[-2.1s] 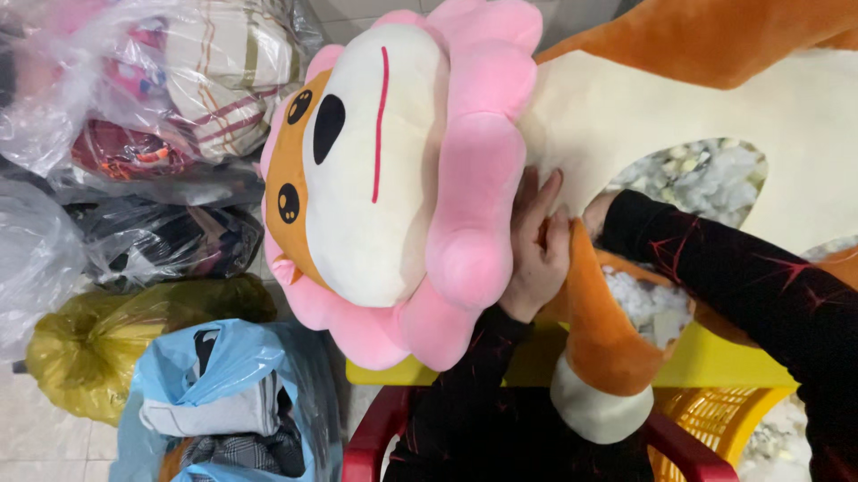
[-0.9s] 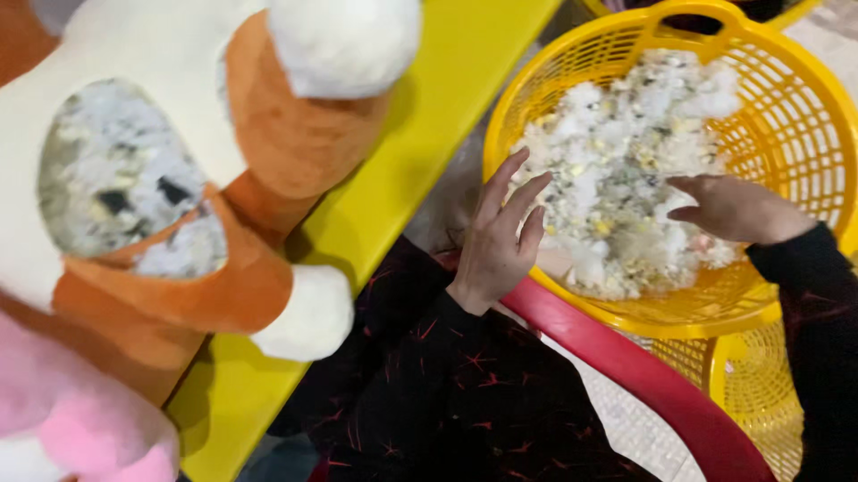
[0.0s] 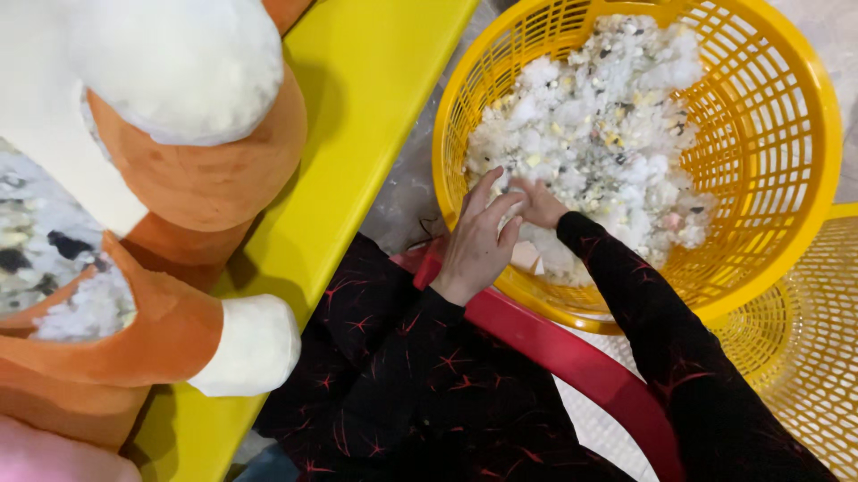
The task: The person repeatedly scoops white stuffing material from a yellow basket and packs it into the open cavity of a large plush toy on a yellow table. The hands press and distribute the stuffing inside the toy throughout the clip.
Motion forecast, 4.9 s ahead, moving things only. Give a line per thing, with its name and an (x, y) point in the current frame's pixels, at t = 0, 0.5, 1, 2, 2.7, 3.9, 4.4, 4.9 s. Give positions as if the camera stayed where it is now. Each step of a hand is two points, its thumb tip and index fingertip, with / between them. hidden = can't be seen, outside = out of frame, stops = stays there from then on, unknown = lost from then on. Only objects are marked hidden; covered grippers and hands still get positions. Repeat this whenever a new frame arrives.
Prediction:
large orange and white plush lion with pink mane: (74, 241) (74, 241) (74, 241) (74, 241) (74, 241) (74, 241) (22, 153) outside
handful of white stuffing: (530, 181) (554, 166) (434, 222) outside hidden hidden hidden hidden
left hand: (518, 220)/(521, 193) (532, 226)/(481, 155) (410, 202)/(412, 165) outside/(5, 232) outside outside (22, 164)/outside outside
right hand: (519, 207)/(523, 168) (558, 182)/(551, 143) (432, 251)/(426, 203) outside outside outside (30, 153)/(53, 140) outside

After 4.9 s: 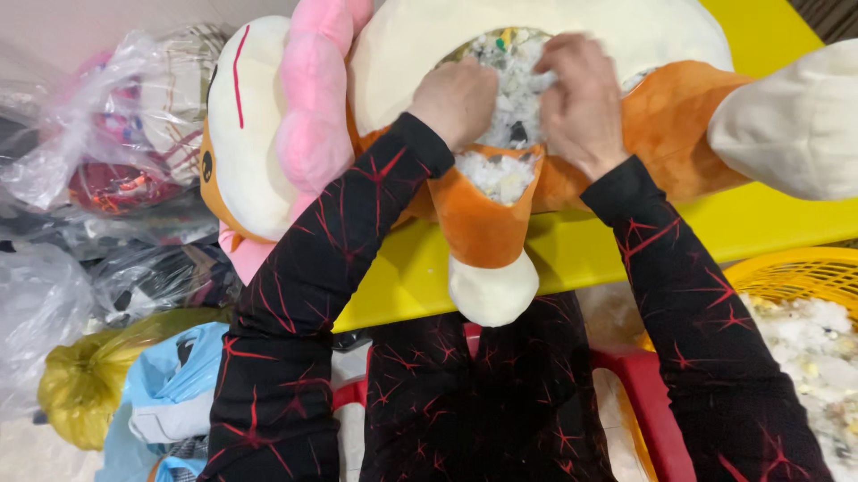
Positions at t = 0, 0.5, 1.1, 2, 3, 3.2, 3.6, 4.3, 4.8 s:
left hand: (482, 100)/(483, 91) (536, 92)/(536, 70) (514, 95)/(518, 81) (536, 59)/(534, 38) (544, 71)/(541, 63) (534, 76)/(530, 73) (528, 61)/(548, 32) (852, 393)/outside outside/(741, 473)
right hand: (564, 86)/(549, 67) (575, 86)/(583, 32) (576, 80)/(584, 26) (582, 91)/(581, 48) (598, 206)/(604, 158) (598, 201)/(598, 158) (596, 170)/(593, 148) (809, 387)/(814, 369) (697, 426)/(752, 376)

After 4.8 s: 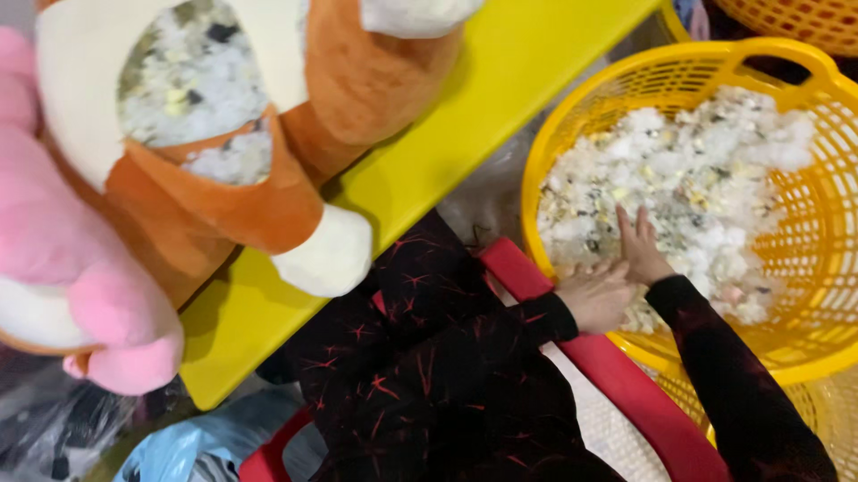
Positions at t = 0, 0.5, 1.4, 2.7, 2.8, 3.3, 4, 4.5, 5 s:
large orange and white plush lion with pink mane: (188, 114) (188, 114) (188, 114) (188, 114) (188, 114) (188, 114) (198, 75) (120, 85) (144, 74)
handful of white stuffing: hidden (605, 293) (700, 239) hidden hidden hidden hidden hidden hidden
left hand: (621, 318)/(630, 292) (629, 325)/(630, 302) (642, 265)/(642, 244) (321, 224)/(218, 177) (319, 221)/(218, 174) (312, 236)/(216, 169) (4, 108)/outside outside outside
right hand: (600, 267)/(621, 203) (592, 297)/(590, 281) (743, 192)/(762, 180) (226, 103)/(287, 100) (229, 104)/(289, 99) (247, 131)/(267, 116) (66, 36)/(35, 3) (105, 66)/(76, 3) (146, 122)/(131, 94)

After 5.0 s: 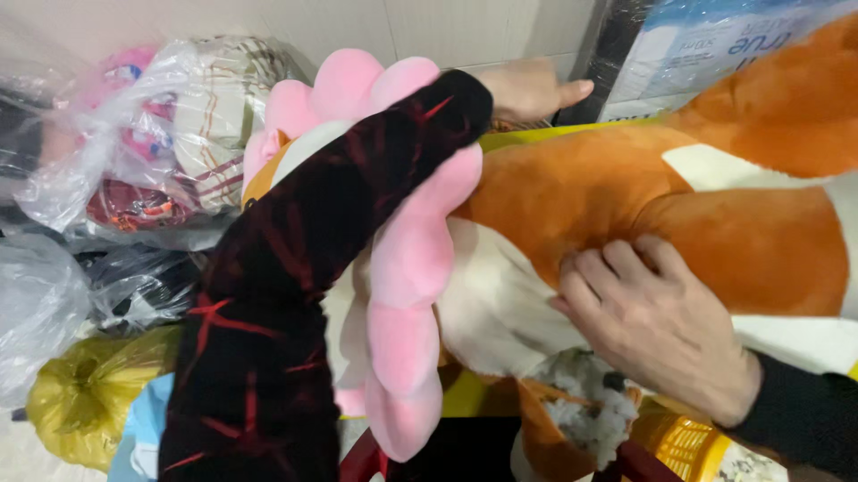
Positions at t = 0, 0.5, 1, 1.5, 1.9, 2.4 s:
large orange and white plush lion with pink mane: (590, 261) (615, 265) (618, 275) (559, 277) (542, 306) (579, 303)
left hand: (591, 93)/(548, 114) (611, 155)/(599, 157) (671, 172)/(661, 155) (624, 156)/(625, 155) (586, 200)/(605, 175) (642, 241)/(675, 186)
right hand: (566, 305)/(574, 277) (581, 339)/(571, 300) (580, 344)/(565, 315) (781, 310)/(776, 253) (784, 270)/(766, 232) (760, 284)/(749, 230)

